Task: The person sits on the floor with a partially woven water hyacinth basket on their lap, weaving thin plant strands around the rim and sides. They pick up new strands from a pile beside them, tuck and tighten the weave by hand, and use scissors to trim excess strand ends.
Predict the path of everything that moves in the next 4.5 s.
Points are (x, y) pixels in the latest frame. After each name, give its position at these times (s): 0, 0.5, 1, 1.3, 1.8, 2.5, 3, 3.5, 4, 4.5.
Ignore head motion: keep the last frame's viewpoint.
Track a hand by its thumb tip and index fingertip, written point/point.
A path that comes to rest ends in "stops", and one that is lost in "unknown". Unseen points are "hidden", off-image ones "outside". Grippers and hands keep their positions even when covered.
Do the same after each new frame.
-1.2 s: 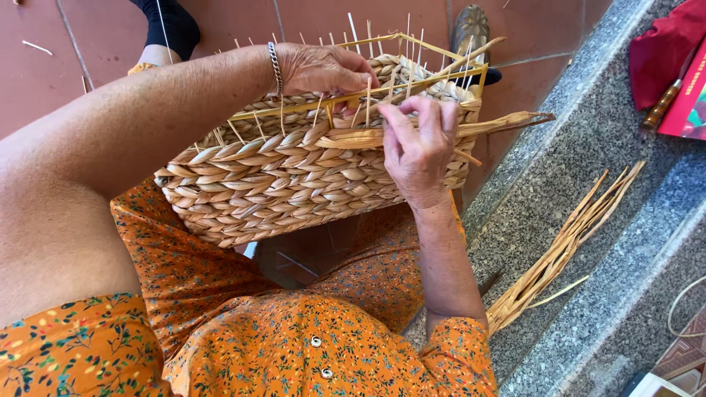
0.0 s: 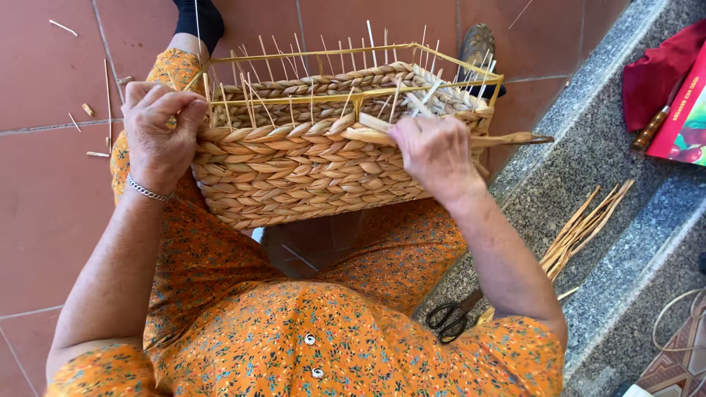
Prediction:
woven water hyacinth basket: (336, 149) (336, 149) (337, 148) (337, 145) (339, 143) (304, 137) (298, 130) (298, 133) stops
water hyacinth weaving strands: (430, 135) (413, 157) (413, 155) (412, 148) (416, 134) (384, 146) (373, 145) (373, 162) (372, 156) (375, 138)
left hand: (202, 107)/(199, 107) (199, 108)/(191, 100) (346, 113)/(339, 117) (321, 111)/(310, 115) (209, 156)/(189, 131) (177, 106)/(146, 76) (256, 105)/(255, 93) (314, 110)/(316, 111) (323, 109)/(315, 115) (322, 108)/(309, 116)
right hand: (387, 128)/(404, 137) (398, 164)/(419, 171) (412, 168)/(434, 170) (418, 153)/(433, 156) (451, 136)/(482, 137) (427, 169)/(441, 182) (415, 175)/(433, 186) (415, 194)/(429, 214) (364, 186)/(376, 173) (387, 135)/(399, 134)

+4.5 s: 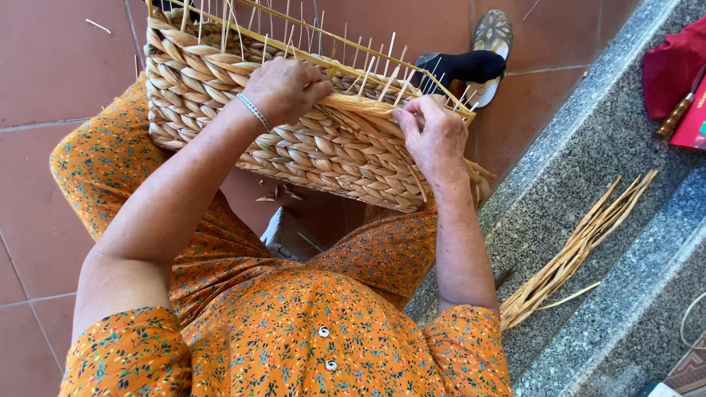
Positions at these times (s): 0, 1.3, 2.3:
woven water hyacinth basket: (309, 112) (296, 104) (295, 104)
water hyacinth weaving strands: (384, 114) (388, 141) (397, 120)
left hand: (331, 84)/(319, 94) (330, 121)/(352, 87) (338, 95)/(345, 85)
right hand: (395, 109)/(408, 108) (349, 137)/(355, 108) (344, 102)/(351, 86)

